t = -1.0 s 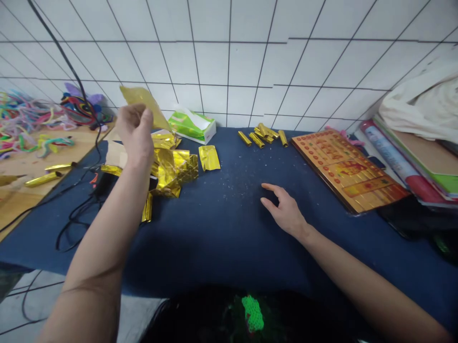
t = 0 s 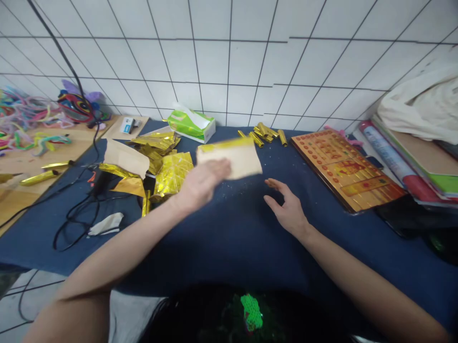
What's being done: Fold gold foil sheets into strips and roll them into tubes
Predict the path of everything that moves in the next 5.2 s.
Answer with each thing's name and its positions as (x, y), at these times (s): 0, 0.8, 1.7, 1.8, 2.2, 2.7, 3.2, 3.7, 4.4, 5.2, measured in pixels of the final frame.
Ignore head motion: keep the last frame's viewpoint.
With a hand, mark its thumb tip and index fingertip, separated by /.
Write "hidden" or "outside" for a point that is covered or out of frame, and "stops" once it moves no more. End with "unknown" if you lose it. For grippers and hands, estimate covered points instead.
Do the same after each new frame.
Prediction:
small gold foil sheet with beige back: (200, 152) (242, 198) (221, 163) (198, 141) (180, 150) (181, 159) stops
large gold foil sheet with beige back: (126, 159) (126, 159) (126, 159) (126, 159) (113, 158) (80, 95) (253, 200) stops
right hand: (266, 197)/(267, 181) (259, 212)/(254, 216) (263, 206)/(257, 194) (263, 205)/(257, 194) (263, 205)/(257, 198) (263, 204)/(259, 193) (275, 215)/(266, 208) (249, 214)/(239, 194) (252, 215)/(248, 183) (255, 206)/(255, 179)

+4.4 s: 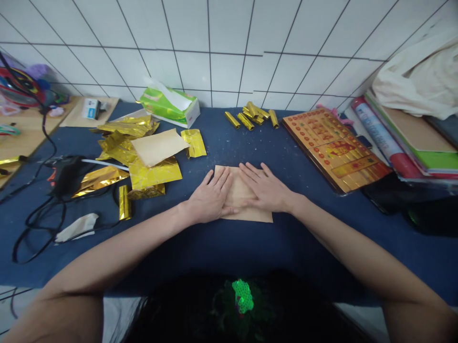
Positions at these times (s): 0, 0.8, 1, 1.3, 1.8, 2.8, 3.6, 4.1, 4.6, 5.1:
large gold foil sheet with beige back: (242, 194) (242, 191) (241, 191) (242, 190) (242, 190) (239, 186) (239, 184) (238, 185) stops
left hand: (240, 210)/(233, 175) (242, 206)/(231, 173) (234, 206)/(225, 174) (244, 213)/(231, 175) (244, 214)/(238, 177) (235, 227)/(236, 193) (226, 199)/(227, 201) (223, 197)/(224, 200) (223, 198)/(219, 200) (221, 199)/(216, 190)
right hand: (243, 204)/(238, 170) (245, 194)/(245, 165) unknown

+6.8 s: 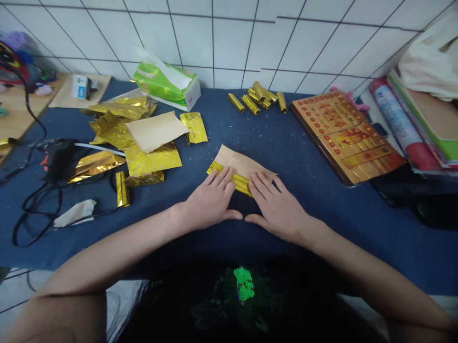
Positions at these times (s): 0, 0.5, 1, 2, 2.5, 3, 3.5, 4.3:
large gold foil sheet with beige back: (242, 174) (244, 184) (242, 184) (249, 187) (254, 186) (241, 186) (237, 178) (239, 179)
left hand: (242, 216)/(233, 182) (233, 191)/(235, 171) (235, 196)/(238, 172) (234, 213)/(238, 195) (231, 216)/(230, 205) (236, 218)/(226, 192) (229, 197)/(224, 188) (229, 194)/(237, 183)
right hand: (245, 216)/(248, 184) (234, 258)/(227, 210) unknown

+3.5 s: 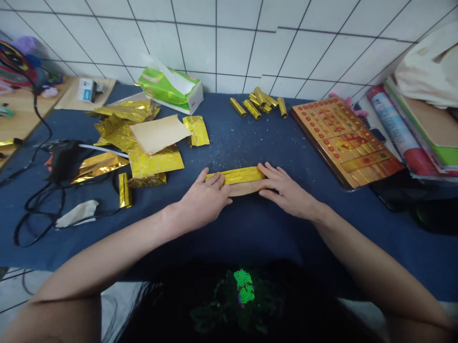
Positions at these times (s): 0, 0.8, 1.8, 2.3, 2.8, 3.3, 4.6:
left hand: (230, 199)/(225, 191) (230, 197)/(238, 185) (237, 231)/(240, 193) (238, 232)/(243, 196) (238, 231)/(239, 200) (235, 234)/(242, 197) (242, 256)/(245, 203)
right hand: (259, 192)/(255, 191) (254, 185)/(259, 185) (253, 173)/(258, 173) (253, 172)/(259, 173) (240, 199)/(237, 173) (240, 191)/(236, 164) (229, 227)/(218, 188)

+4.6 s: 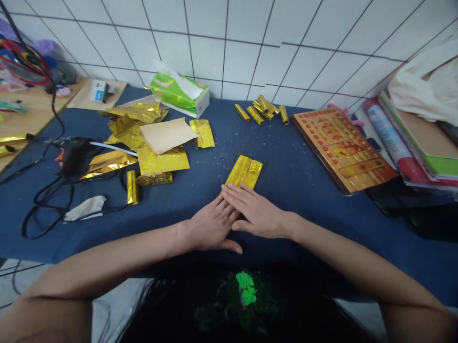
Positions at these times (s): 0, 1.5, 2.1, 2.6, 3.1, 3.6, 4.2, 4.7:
large gold foil sheet with beige back: (240, 184) (238, 179) (239, 179) (239, 178) (241, 183) (233, 184) (243, 180) (243, 171)
left hand: (244, 255)/(247, 205) (249, 211)/(240, 176) (240, 205)/(228, 171) (240, 208)/(230, 172) (239, 192)/(230, 167) (242, 199)/(240, 180) (235, 187)/(229, 165) (248, 217)/(244, 181)
right hand: (232, 226)/(223, 189) (236, 198)/(238, 172) (241, 196)/(246, 172) (236, 201)/(240, 173) (245, 209)/(251, 185) (239, 230)/(241, 206) (255, 202)/(257, 189) (261, 192)/(258, 175)

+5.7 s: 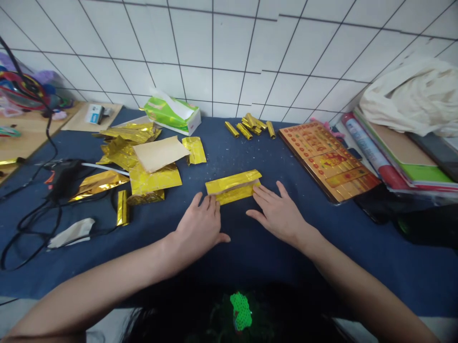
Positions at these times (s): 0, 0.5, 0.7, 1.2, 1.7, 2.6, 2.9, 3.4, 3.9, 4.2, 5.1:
large gold foil sheet with beige back: (234, 188) (234, 190) (233, 190) (237, 192) (236, 193) (235, 191) (236, 192) (233, 196) (232, 200) (232, 197) (232, 194)
left hand: (229, 236)/(219, 204) (235, 253)/(228, 220) (233, 252)/(224, 225) (220, 210)/(211, 200) (241, 232)/(238, 195) (253, 237)/(246, 192) (237, 212)/(235, 179) (223, 187)/(228, 172) (232, 192)/(231, 192) (229, 210)/(234, 199) (228, 226)/(231, 211)
right hand: (248, 211)/(249, 194) (234, 237)/(229, 213) (246, 209)/(246, 190) (246, 221)/(255, 212) (246, 223)/(252, 214) (238, 219)/(242, 190) (238, 220)/(243, 190) (232, 241)/(238, 206) (230, 251)/(233, 221) (233, 242)/(232, 217) (247, 214)/(241, 213)

